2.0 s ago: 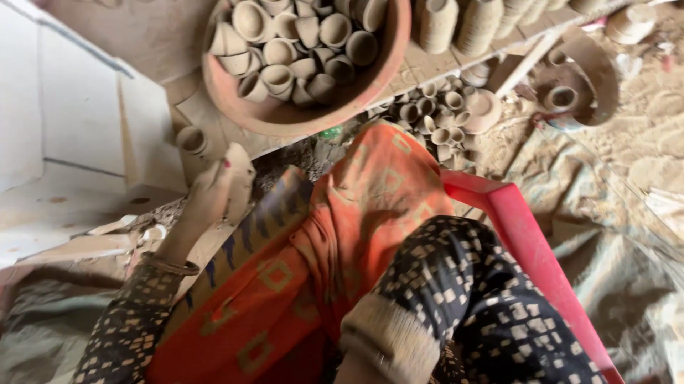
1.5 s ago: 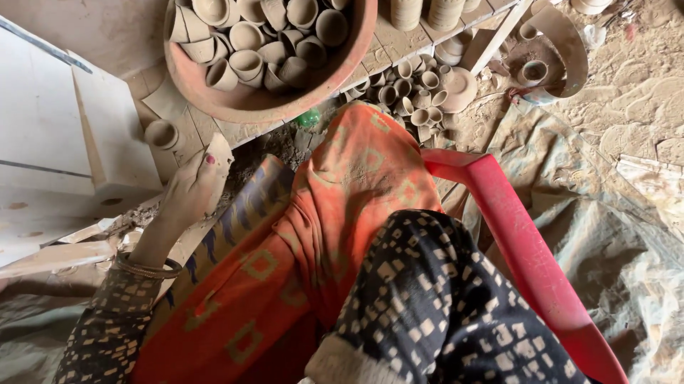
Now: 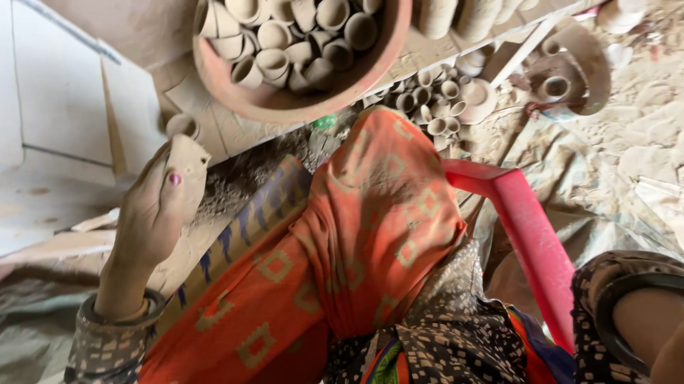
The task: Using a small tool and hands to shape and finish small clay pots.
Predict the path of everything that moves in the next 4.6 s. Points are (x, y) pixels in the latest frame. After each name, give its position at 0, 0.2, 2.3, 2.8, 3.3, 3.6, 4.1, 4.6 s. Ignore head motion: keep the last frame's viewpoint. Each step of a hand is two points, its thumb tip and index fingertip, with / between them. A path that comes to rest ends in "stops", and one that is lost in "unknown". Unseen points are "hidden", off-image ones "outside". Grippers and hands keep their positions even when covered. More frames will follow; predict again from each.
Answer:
worn beige sanding pad: (188, 174) (195, 175) (250, 185) (261, 211) (319, 118) (339, 126) (327, 110) (341, 112)
small ribbed clay cup: (368, 1) (368, 1) hidden outside (341, 47) (355, 79) (350, 98) (345, 126)
left hand: (171, 175)/(176, 142) (176, 167)/(180, 136) (239, 193)/(235, 174) (251, 215)/(262, 202) (292, 111)/(319, 110) (313, 115)/(341, 107) (304, 111)/(333, 99) (301, 111)/(344, 114)
right hand: (630, 271)/(616, 252) (561, 302)/(547, 284) (396, 20)/(401, 10) (385, 15)/(385, 9) (407, 70)/(408, 95) (405, 105)/(404, 122) (376, 146)/(384, 136) (374, 167)/(371, 157)

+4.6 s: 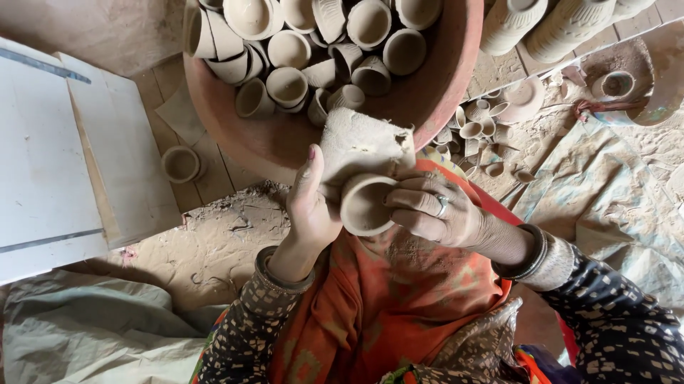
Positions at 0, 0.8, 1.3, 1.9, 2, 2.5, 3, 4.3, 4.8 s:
worn beige sanding pad: (361, 149) (361, 157) (337, 148) (370, 159) (363, 161) (348, 155) (351, 154) (376, 154) (387, 141)
small ribbed clay cup: (370, 204) (405, 127) (401, 153) (401, 153) (399, 153) (391, 179) (364, 200) (393, 198) (400, 186)
left hand: (311, 149)/(365, 150) (330, 154)/(364, 141) (299, 155)/(339, 131) (353, 169)/(372, 140) (338, 170)/(366, 147) (394, 179)/(388, 126) (327, 149)/(351, 119) (351, 145)/(376, 118) (353, 119)/(393, 98)
right hand: (400, 218)/(397, 210) (430, 147)/(418, 131) (440, 144)/(416, 132) (420, 174)/(401, 143) (419, 177)/(404, 151) (394, 208)/(387, 199) (379, 231)/(370, 213) (384, 228)/(384, 220) (400, 211)/(393, 211)

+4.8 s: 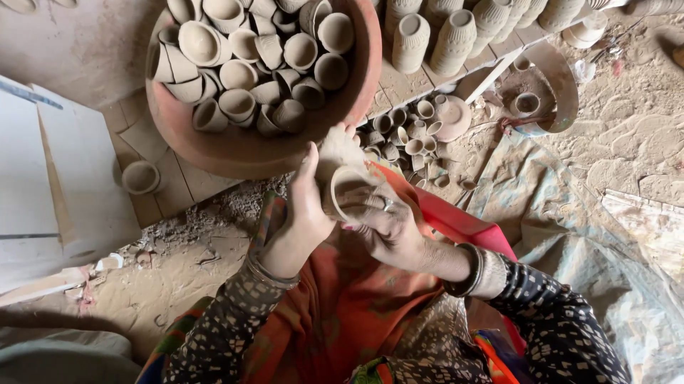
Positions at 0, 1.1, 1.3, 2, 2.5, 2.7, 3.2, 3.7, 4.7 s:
worn beige sanding pad: (338, 160) (348, 162) (338, 166) (352, 182) (364, 181) (347, 173) (350, 177) (342, 177) (324, 187)
small ribbed clay cup: (351, 194) (356, 194) (365, 187) (391, 182) (389, 179) (390, 172) (375, 178) stops
left hand: (306, 142)/(340, 125) (319, 161)/(345, 144) (318, 167)/(337, 132) (352, 189)/(373, 150) (350, 193)/(369, 155) (386, 196)/(365, 149) (367, 191)/(348, 154) (374, 192)/(355, 157) (306, 175)/(324, 142)
right hand: (354, 216)/(347, 216) (359, 220)/(353, 215) (367, 216)/(362, 193) (409, 191)/(384, 154) (390, 207)/(383, 173) (384, 200)/(381, 184) (374, 203)/(369, 194) (372, 204)/(365, 194) (388, 200)/(382, 180)

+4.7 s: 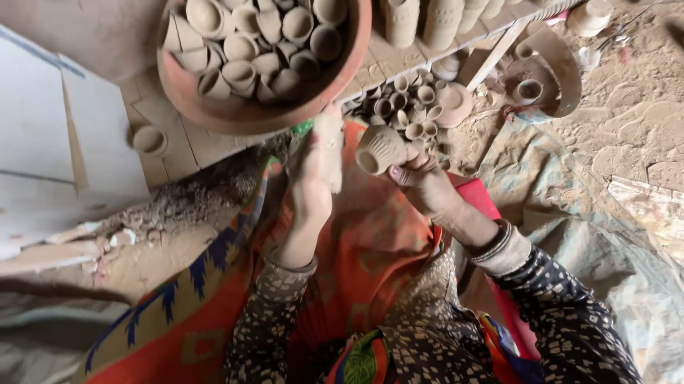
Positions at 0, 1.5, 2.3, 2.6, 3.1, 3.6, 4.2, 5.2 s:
worn beige sanding pad: (329, 149) (345, 136) (345, 143) (361, 145) (350, 148) (347, 144) (353, 147) (363, 150)
small ribbed clay cup: (381, 150) (385, 153) (386, 148) (379, 155) (385, 151) (393, 144) (392, 144) (386, 150)
left hand: (312, 136)/(331, 105) (335, 144)/(344, 113) (376, 163)/(366, 131) (370, 158)/(366, 131) (338, 140)/(343, 125) (395, 174)/(388, 142) (391, 175)/(379, 143) (372, 170)/(366, 139)
right hand: (393, 170)/(387, 149) (410, 158)/(389, 136) (391, 162)/(388, 159) (386, 169)/(385, 166) (411, 148)/(399, 147) (419, 139)/(399, 136) (408, 148)/(399, 155) (402, 160)/(390, 151)

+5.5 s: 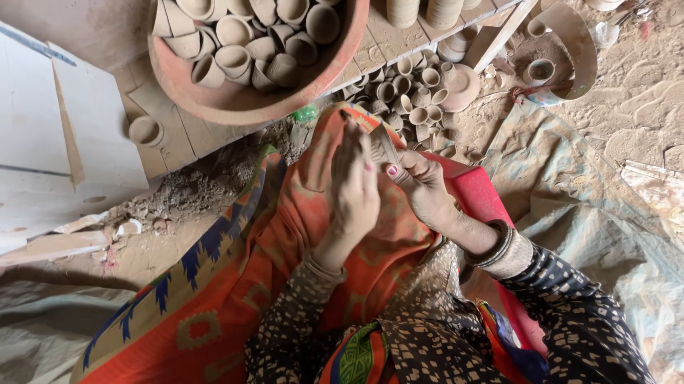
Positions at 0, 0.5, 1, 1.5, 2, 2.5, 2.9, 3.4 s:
worn beige sanding pad: (351, 144) (334, 146) (331, 155) (364, 165) (354, 160) (348, 141) (361, 140) (347, 150)
small ribbed clay cup: (382, 151) (376, 162) (389, 145) (397, 138) (390, 142) (389, 145) (390, 150) (396, 148)
left hand: (374, 165)/(366, 133) (319, 146)/(328, 138) (317, 161)/(318, 144) (349, 166)/(359, 156) (339, 166)/(348, 147) (383, 169)/(370, 137) (385, 169)/(373, 135) (397, 176)/(390, 143)
right hand: (390, 170)/(383, 165) (401, 155)/(382, 145) (419, 137)/(397, 126) (405, 158)/(395, 127) (402, 162)/(399, 146) (392, 168)/(387, 153) (393, 171)/(395, 164) (402, 163)/(396, 157)

